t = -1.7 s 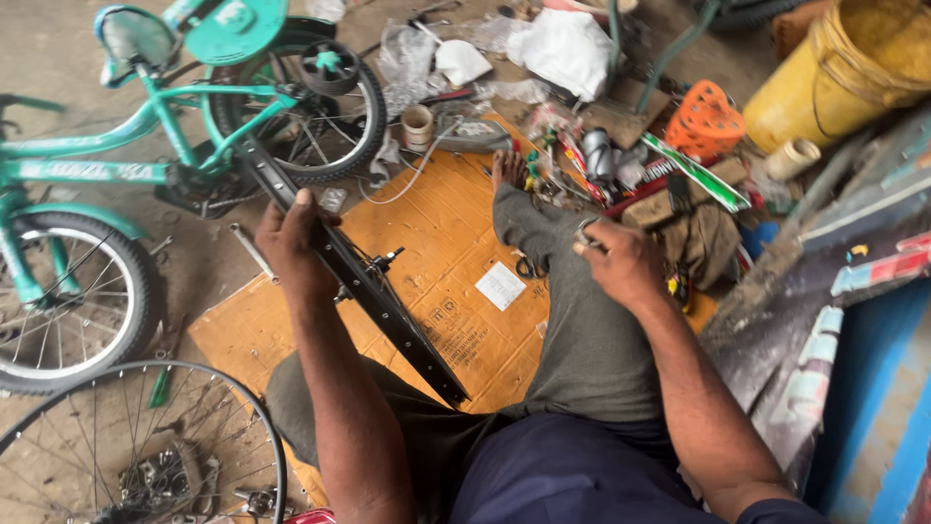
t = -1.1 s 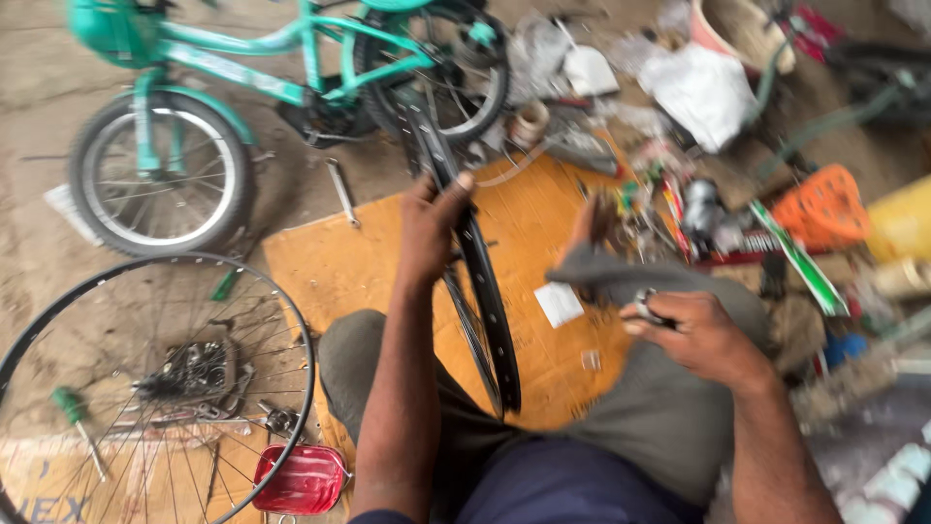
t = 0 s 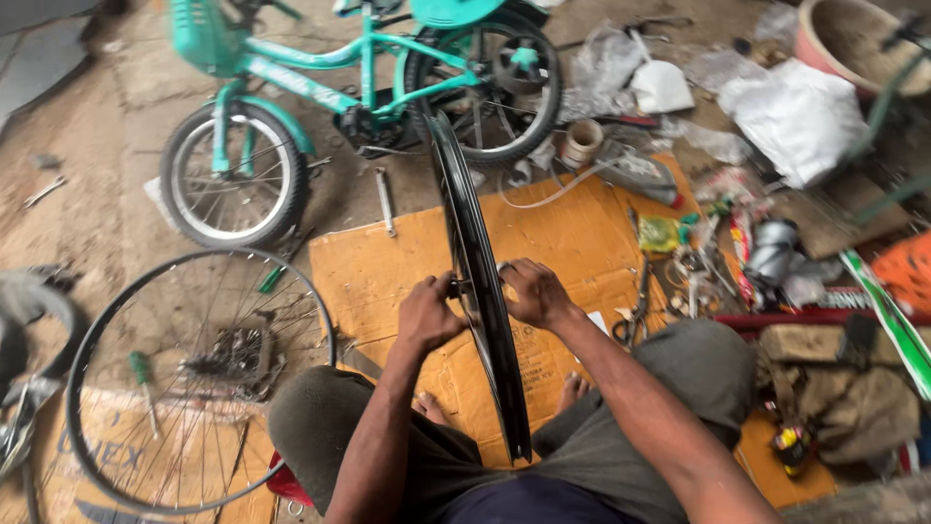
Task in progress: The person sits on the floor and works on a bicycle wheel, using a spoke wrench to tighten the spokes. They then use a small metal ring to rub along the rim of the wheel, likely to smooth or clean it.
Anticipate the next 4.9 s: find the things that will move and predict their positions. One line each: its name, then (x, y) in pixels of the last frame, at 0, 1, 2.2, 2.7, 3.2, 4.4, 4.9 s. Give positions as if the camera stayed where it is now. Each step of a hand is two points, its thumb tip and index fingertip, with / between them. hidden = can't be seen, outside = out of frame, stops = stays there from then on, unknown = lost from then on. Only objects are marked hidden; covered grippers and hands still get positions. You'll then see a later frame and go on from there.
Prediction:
black spoked bicycle wheel: (480, 284) (484, 268) (437, 309) (461, 282) (493, 260) (511, 273) (508, 282)
small metal ring spoke wrench: hidden hidden hidden hidden (490, 185) (512, 191) (510, 202)
left hand: (483, 320)/(451, 277) (439, 248)/(438, 272) (405, 296)/(408, 277) (454, 262)/(460, 260) (542, 333)/(508, 277) (535, 335)/(539, 352) (510, 342)/(492, 337)
right hand: (485, 302)/(502, 282) (497, 235)/(491, 254) (450, 265)/(466, 277) (465, 232)/(459, 250) (480, 184)/(477, 197) (505, 201)/(497, 212) (503, 199)/(490, 211)

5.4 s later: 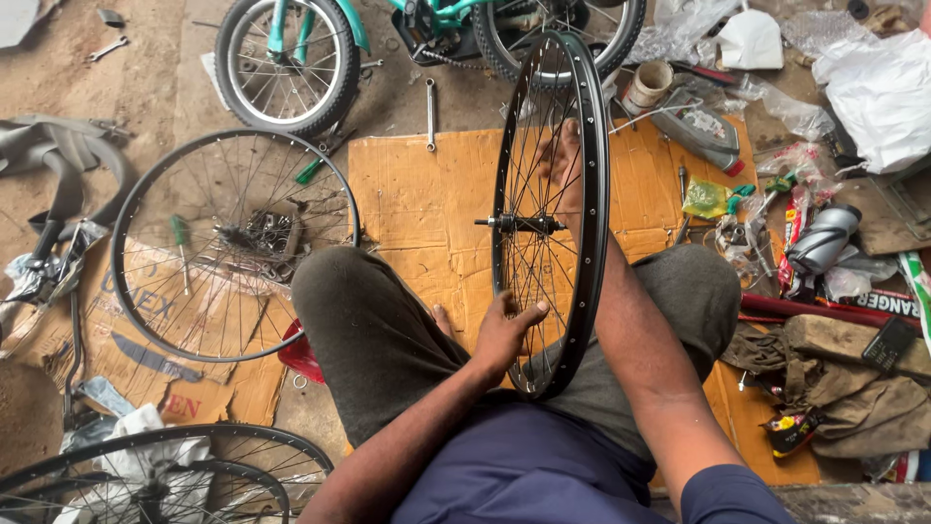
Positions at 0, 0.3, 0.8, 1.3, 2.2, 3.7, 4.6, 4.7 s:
black spoked bicycle wheel: (545, 221) (538, 222) (544, 219) (521, 227) (551, 237) (515, 243) (515, 227) (511, 235)
small metal ring spoke wrench: (590, 149) (594, 148) (602, 147) (581, 148) (531, 243) hidden hidden hidden
left hand: (542, 306)/(513, 293) (535, 302)/(525, 304) (506, 286)/(505, 289) (531, 252)/(509, 201) (548, 367)/(523, 306) (524, 274)/(482, 211) (518, 278)/(469, 218) (519, 279)/(475, 219)
right hand: (566, 136)/(546, 149) (558, 137)/(542, 147) (588, 140)/(579, 158) (565, 153)/(561, 153) (534, 255)/(533, 240) (482, 254)/(487, 240) (498, 249)/(483, 240) (500, 264)/(485, 240)

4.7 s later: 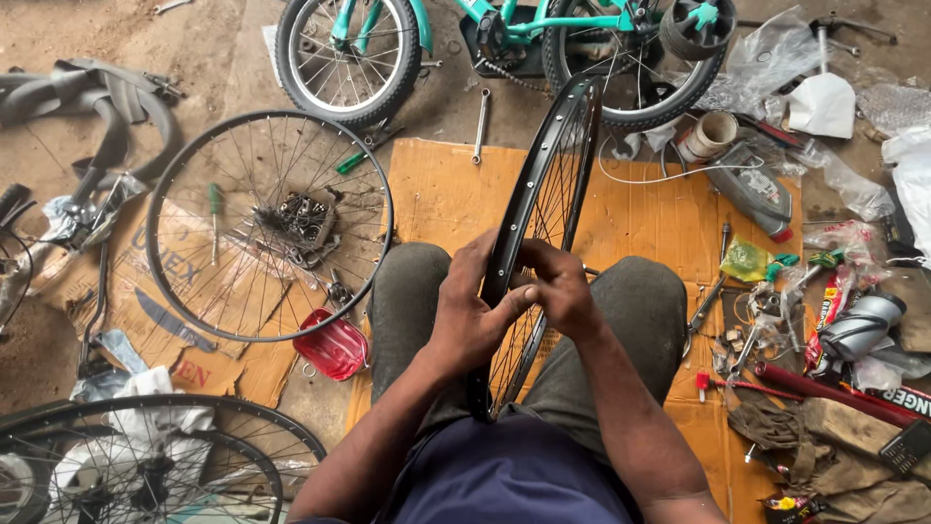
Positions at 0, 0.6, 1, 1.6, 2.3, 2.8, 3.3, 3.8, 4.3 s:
black spoked bicycle wheel: (535, 250) (532, 253) (537, 244) (524, 250) (524, 244) (518, 243) (512, 242) (517, 237) (523, 245)
left hand: (537, 294)/(504, 228) (534, 300)/(505, 237) (528, 331)/(496, 276) (531, 284)/(494, 221) (531, 281)/(492, 220) (523, 294)/(482, 236) (524, 277)/(488, 222) (529, 282)/(484, 222) (521, 297)/(484, 237)
right hand: (519, 277)/(508, 251) (498, 272)/(516, 264) (525, 292)/(531, 275) (515, 274)/(505, 250) (524, 272)/(522, 256) (532, 265)/(526, 247) (510, 286)/(515, 267) (524, 274)/(502, 242) (495, 288)/(501, 276)

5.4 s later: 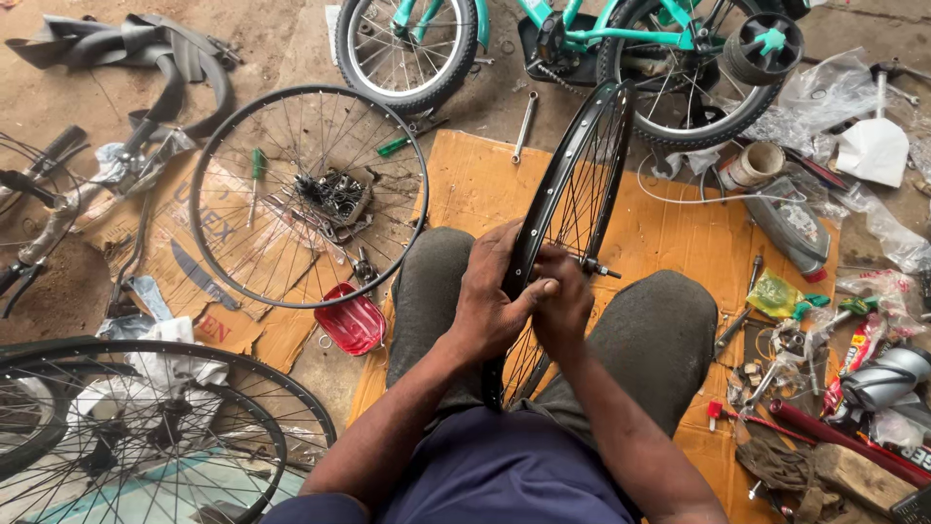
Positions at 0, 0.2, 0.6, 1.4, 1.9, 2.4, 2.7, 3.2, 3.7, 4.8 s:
left hand: (550, 289)/(524, 225) (543, 284)/(514, 229) (541, 306)/(509, 254) (544, 285)/(523, 232) (545, 290)/(523, 234) (551, 280)/(531, 237) (550, 293)/(529, 234) (555, 283)/(532, 223) (545, 270)/(526, 235) (555, 281)/(534, 223)
right hand: (526, 276)/(533, 260) (525, 285)/(531, 280) (540, 267)/(541, 249) (518, 263)/(537, 278) (512, 278)/(523, 261) (547, 278)/(555, 266) (534, 274)/(529, 256) (520, 275)/(533, 258) (560, 268)/(568, 254) (531, 292)/(532, 285)

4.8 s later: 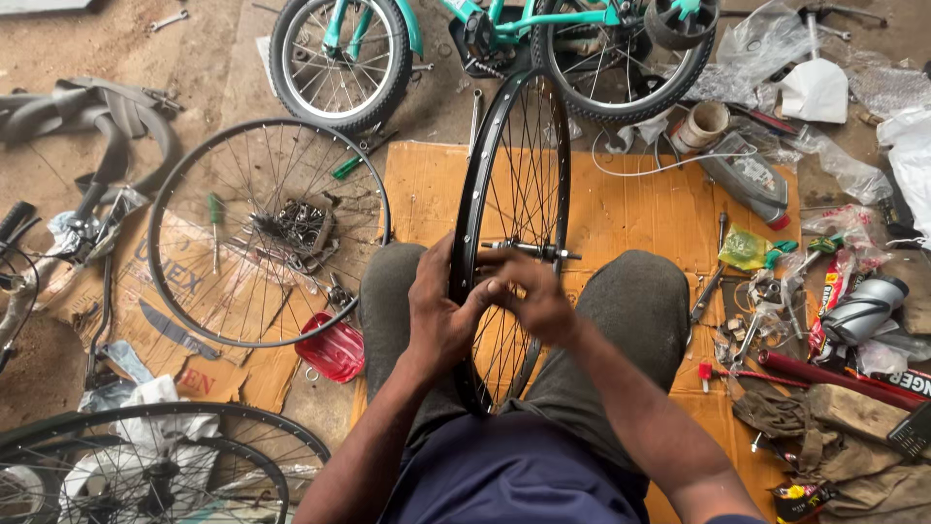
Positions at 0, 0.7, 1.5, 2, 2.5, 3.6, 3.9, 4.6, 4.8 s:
small metal ring spoke wrench: (490, 271) hidden hidden hidden hidden hidden hidden (521, 305) (525, 295)
left hand: (498, 281)/(463, 229) (520, 292)/(484, 232) (516, 291)/(480, 229) (523, 289)/(489, 227) (524, 300)/(496, 243) (518, 303)/(483, 244) (502, 279)/(471, 228) (528, 330)/(501, 272) (530, 326)/(497, 259)
right hand: (483, 295)/(483, 287) (478, 290)/(477, 279) (499, 273)/(486, 256) (485, 295)/(484, 255) (490, 287)/(499, 273) (487, 302)/(499, 294) (485, 311)/(485, 290) (521, 319)/(523, 302) (509, 306)/(512, 288)

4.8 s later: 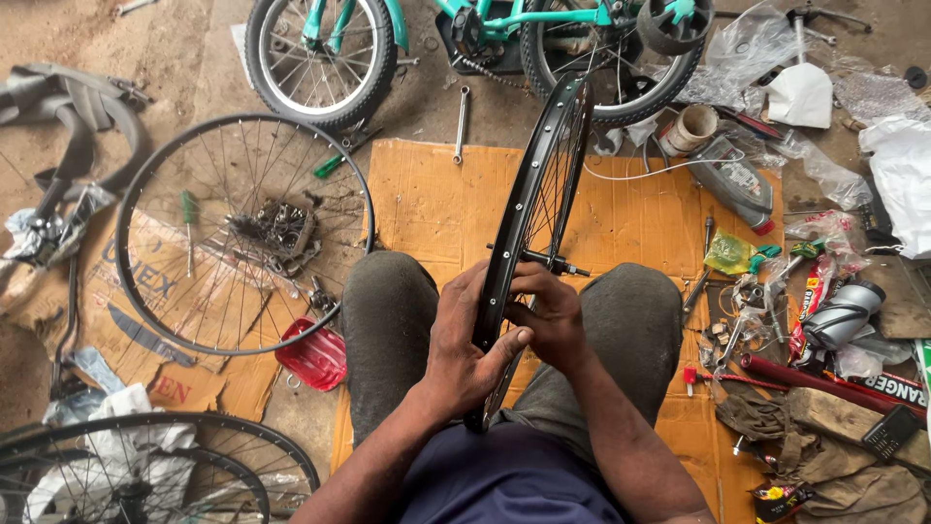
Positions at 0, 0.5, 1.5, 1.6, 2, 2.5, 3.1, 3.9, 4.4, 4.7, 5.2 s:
black spoked bicycle wheel: (529, 253) (525, 256) (521, 245) (529, 250) (551, 258) (557, 262) (548, 254) (553, 258) (547, 246) stops
small metal ring spoke wrench: (521, 300) hidden hidden hidden hidden hidden (545, 284) (545, 282) (546, 281) hidden hidden
left hand: (529, 335)/(497, 266) (528, 288)/(495, 223) (522, 287)/(481, 216) (533, 271)/(501, 203) (580, 285)/(558, 218) (582, 284)/(559, 221) (549, 314)/(520, 245) (553, 285)/(526, 223) (541, 303)/(514, 245) (541, 278)/(514, 219) (542, 290)/(524, 238)
right hand: (505, 311)/(508, 294) (483, 303)/(496, 285) (513, 288)/(501, 276) (521, 277)/(505, 284) (546, 304)/(535, 293) (524, 281)/(542, 275) (528, 289)/(526, 268) (514, 277)/(537, 286) (527, 280)/(531, 267) (517, 281)/(506, 274) (531, 289)/(514, 272)

